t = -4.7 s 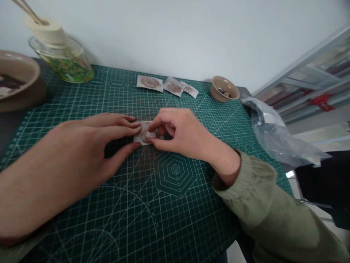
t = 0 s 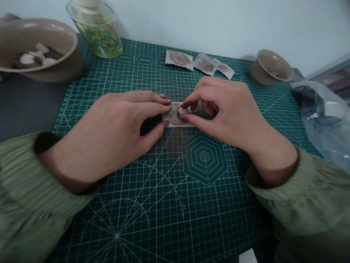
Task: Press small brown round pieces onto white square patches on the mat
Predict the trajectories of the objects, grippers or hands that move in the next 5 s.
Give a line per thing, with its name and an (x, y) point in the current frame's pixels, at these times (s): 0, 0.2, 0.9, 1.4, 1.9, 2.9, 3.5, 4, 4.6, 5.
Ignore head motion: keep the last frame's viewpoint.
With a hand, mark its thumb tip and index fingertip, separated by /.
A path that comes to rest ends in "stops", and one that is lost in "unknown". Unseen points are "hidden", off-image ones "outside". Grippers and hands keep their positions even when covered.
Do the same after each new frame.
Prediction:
small brown round piece: (183, 111) (183, 111) (178, 112) (186, 111) (188, 111) (174, 116) (197, 82) (201, 75) (179, 115) (188, 112)
brown-stained white square patch: (177, 115) (177, 115) (177, 115) (177, 115) (177, 115) (177, 115) (169, 109) (179, 114) stops
left hand: (170, 122)/(172, 112) (167, 121)/(172, 111) (169, 121)/(173, 110) (173, 120)/(170, 111) (172, 122)/(172, 112) (170, 120)/(172, 111) (171, 97)/(161, 92) (181, 93)/(166, 74) (170, 128)/(176, 117) (167, 130)/(175, 118)
right hand: (181, 115)/(183, 114) (179, 114)/(181, 114) (177, 117)/(179, 116) (178, 117)/(182, 115) (179, 116)/(182, 115) (179, 115)/(182, 111) (191, 83)/(197, 85) (191, 76)/(201, 78) (172, 120)/(181, 117) (172, 117)/(184, 114)

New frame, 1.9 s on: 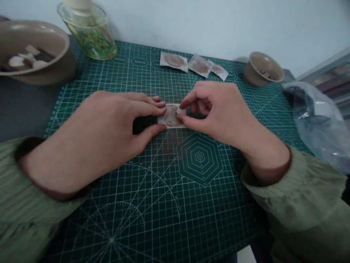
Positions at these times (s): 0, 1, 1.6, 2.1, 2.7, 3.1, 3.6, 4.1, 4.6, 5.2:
small brown round piece: (181, 112) (167, 116) (188, 83) (192, 76) (171, 115) (181, 112) (174, 118) (183, 91) (181, 115) (180, 118)
brown-stained white square patch: (172, 116) (172, 116) (162, 110) (172, 112) stops
left hand: (164, 123)/(165, 112) (162, 121)/(165, 112) (163, 98)/(153, 92) (171, 94)/(157, 74) (162, 129)/(168, 118) (159, 131)/(168, 119) (159, 130)/(168, 119) (169, 126)/(174, 103) (182, 116)/(180, 111) (173, 117)/(177, 113)
right hand: (172, 117)/(174, 115) (172, 115)/(175, 112) (183, 84)/(189, 85) (182, 77)/(192, 79) (165, 121)/(174, 117) (164, 118)/(177, 115) (168, 122)/(174, 118) (167, 101)/(184, 94) (175, 145)/(186, 108) (180, 129)/(183, 114)

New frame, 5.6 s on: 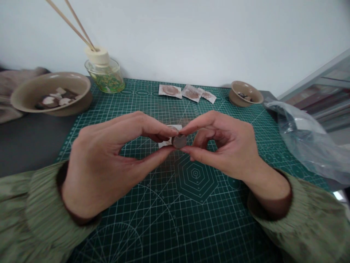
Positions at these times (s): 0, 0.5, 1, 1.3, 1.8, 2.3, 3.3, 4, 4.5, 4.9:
small brown round piece: (179, 141) (179, 141) (180, 142) (179, 143) (179, 143) (179, 144) (180, 146) (181, 146) (181, 145) (186, 140)
left hand: (177, 142)/(176, 138) (177, 143)/(176, 138) (175, 142)/(177, 136) (168, 138)/(177, 138) (173, 146)/(176, 140) (177, 140)/(178, 140) (181, 145)/(182, 141) (178, 158)/(181, 142) (178, 157)/(179, 144) (176, 147)/(175, 136)
right hand: (176, 149)/(178, 137) (176, 150)/(179, 138) (177, 149)/(179, 139) (175, 152)/(180, 142) (176, 152)/(181, 143) (177, 152)/(180, 144) (177, 153)/(181, 146) (177, 152)/(180, 145) (178, 153)/(180, 144) (180, 153)/(190, 139)

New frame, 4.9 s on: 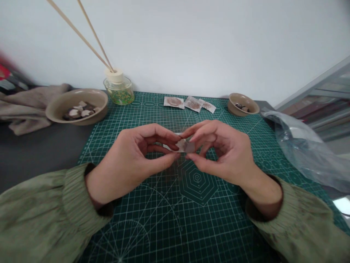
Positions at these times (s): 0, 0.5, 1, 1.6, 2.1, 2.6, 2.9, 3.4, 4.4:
small brown round piece: (189, 147) (178, 141) (179, 140) (178, 140) (182, 141) (178, 143) (180, 143) (177, 144) (176, 141)
left hand: (180, 153)/(179, 143) (166, 150)/(171, 142) (168, 151)/(171, 143) (169, 150)/(170, 142) (174, 151)/(171, 140) stops
right hand: (183, 158)/(192, 146) (177, 145)/(174, 140) (177, 144)/(177, 141) (174, 144)/(176, 141) (173, 146)/(177, 142) stops

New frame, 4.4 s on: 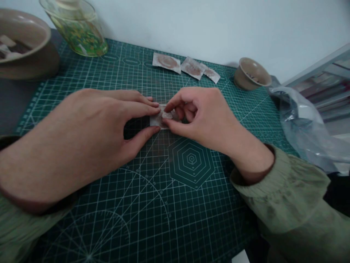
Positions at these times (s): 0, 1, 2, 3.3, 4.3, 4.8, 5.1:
small brown round piece: (167, 115) (170, 115) (167, 104) (173, 90) (162, 114) stops
left hand: (161, 126)/(162, 112) (157, 130)/(163, 116) (162, 107)/(163, 99) (154, 109)/(147, 105) (159, 126)/(159, 115) stops
right hand: (166, 123)/(168, 120) (157, 124)/(166, 115) (164, 140)/(168, 99) (171, 102)/(172, 90) (163, 120)/(163, 110) (161, 121)/(159, 114) (163, 120)/(161, 115)

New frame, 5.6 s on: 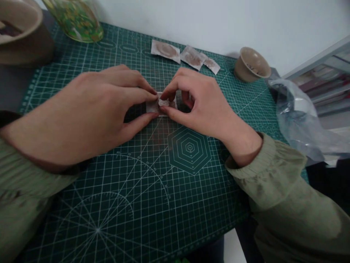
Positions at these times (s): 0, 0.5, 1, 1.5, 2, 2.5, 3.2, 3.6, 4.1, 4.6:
small brown round piece: (164, 102) (165, 104) (166, 106) (166, 106) (166, 106) (168, 107) (164, 108) (172, 102) (171, 109) (160, 109)
right hand: (157, 109)/(161, 103) (160, 109)/(162, 104) (166, 109)/(164, 106) (165, 110)/(164, 106) (162, 112)/(163, 107) (164, 111)/(166, 109) (163, 111)/(164, 108) (163, 108)/(166, 106) (165, 112)/(166, 109) (163, 112)/(164, 109)

